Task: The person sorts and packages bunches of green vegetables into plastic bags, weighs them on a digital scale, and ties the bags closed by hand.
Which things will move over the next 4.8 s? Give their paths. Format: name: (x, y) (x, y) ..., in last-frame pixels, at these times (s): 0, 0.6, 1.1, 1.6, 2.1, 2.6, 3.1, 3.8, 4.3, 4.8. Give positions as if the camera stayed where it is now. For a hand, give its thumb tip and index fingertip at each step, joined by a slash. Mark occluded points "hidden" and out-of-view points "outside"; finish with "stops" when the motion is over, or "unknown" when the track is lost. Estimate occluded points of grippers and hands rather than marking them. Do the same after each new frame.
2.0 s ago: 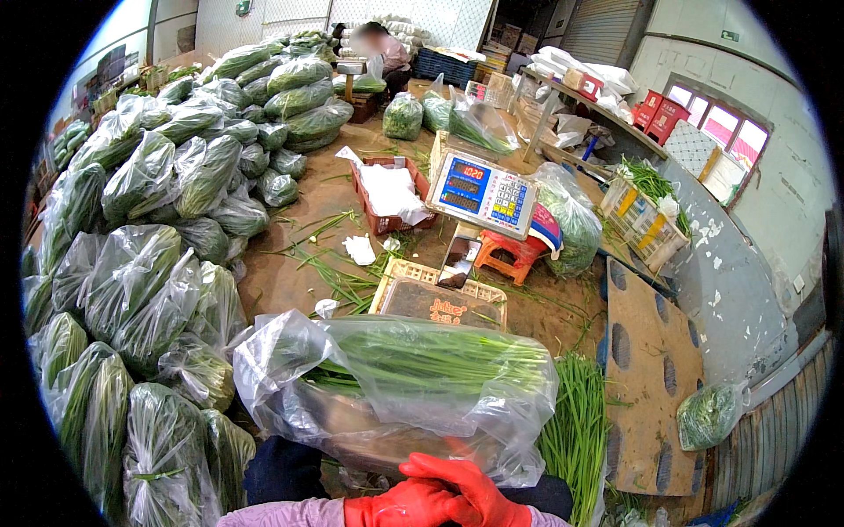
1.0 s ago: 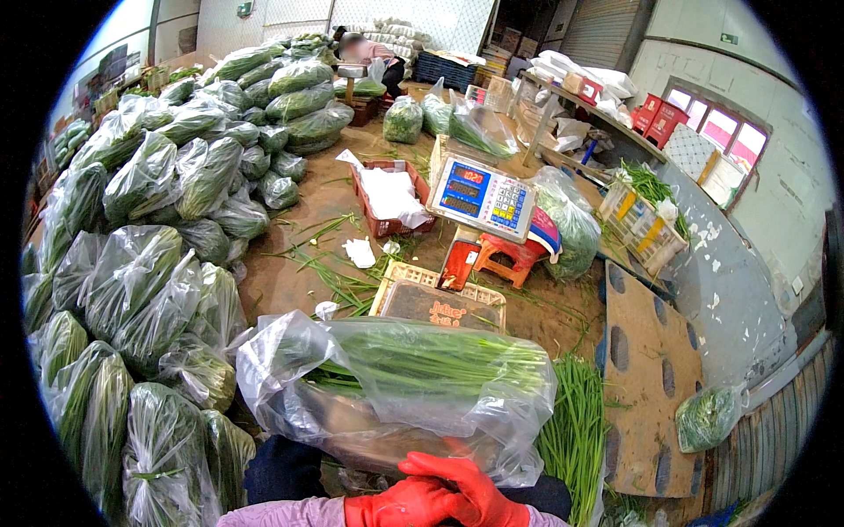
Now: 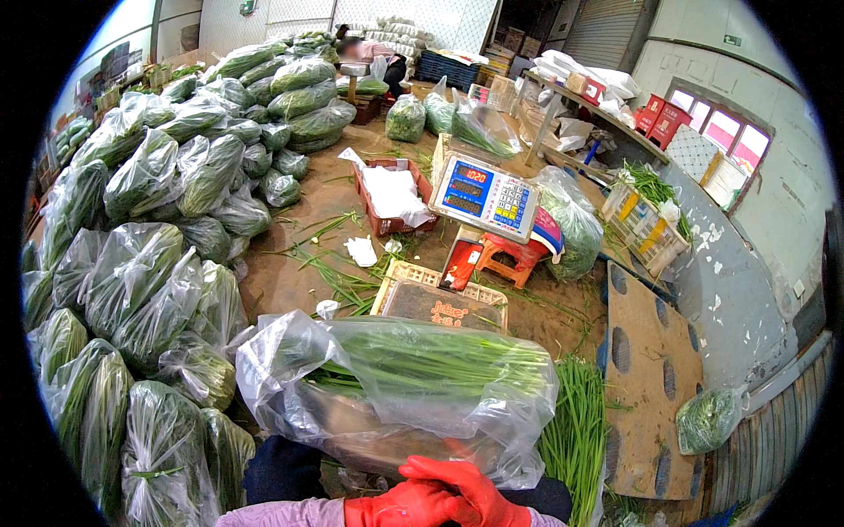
left hand: outside/(470, 526) outside outside/(469, 526) outside outside outside/(473, 526) outside/(479, 520) (463, 522)/(469, 513) (484, 515)/(485, 493) outside/(489, 522)
right hand: outside/(426, 463) outside/(426, 465) outside/(424, 463) outside/(424, 462) outside/(423, 471) (456, 518)/(426, 464) (446, 522)/(438, 457) (450, 497)/(434, 459) (450, 458)/(422, 438) (442, 459)/(421, 438)

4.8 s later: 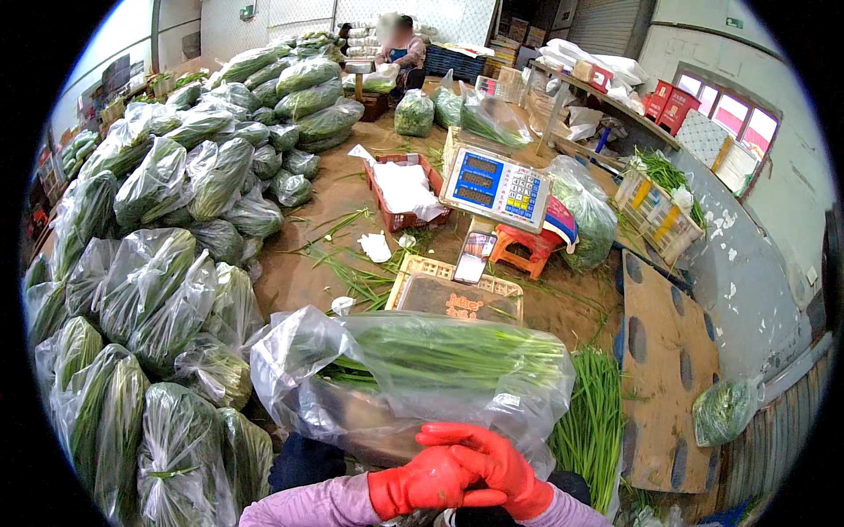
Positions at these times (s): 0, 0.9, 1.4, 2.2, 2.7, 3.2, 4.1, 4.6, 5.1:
left hand: outside/(502, 517) (487, 501)/(490, 480) (490, 505)/(493, 477) stops

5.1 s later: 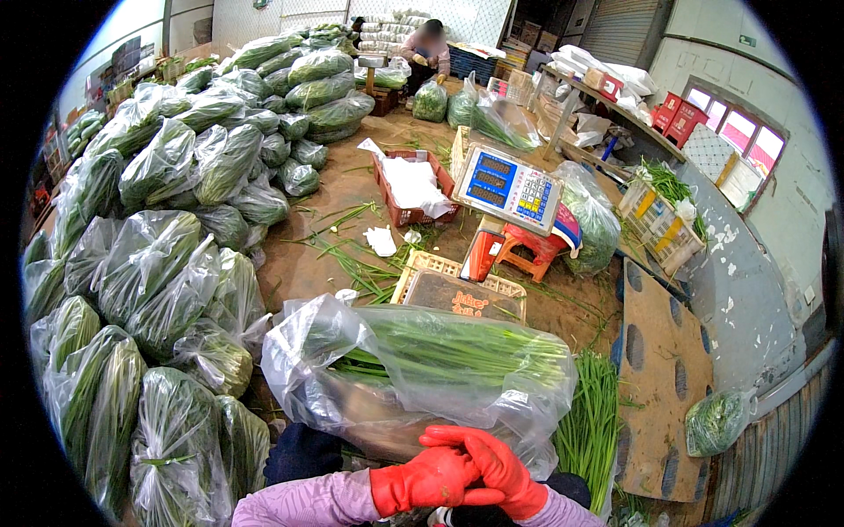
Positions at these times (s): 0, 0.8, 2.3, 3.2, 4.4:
left hand: (486, 503)/(493, 472) (494, 501)/(499, 468) (497, 524)/(508, 485) (488, 506)/(496, 470) (491, 506)/(501, 470)

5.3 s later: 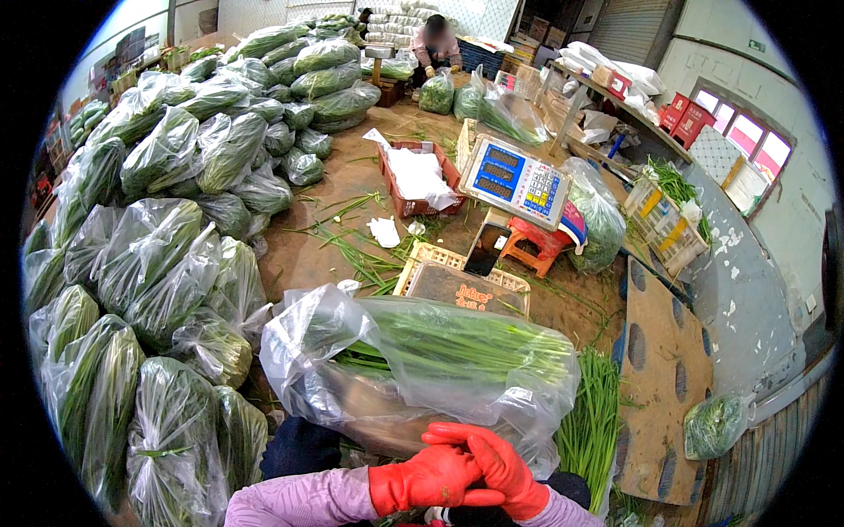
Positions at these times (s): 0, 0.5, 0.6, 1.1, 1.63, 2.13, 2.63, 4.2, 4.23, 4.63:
left hand: (495, 503)/(505, 466) (495, 504)/(505, 465) (496, 503)/(506, 465) (489, 501)/(495, 465) (488, 500)/(494, 481) (489, 500)/(493, 484) (488, 501)/(496, 482) stops

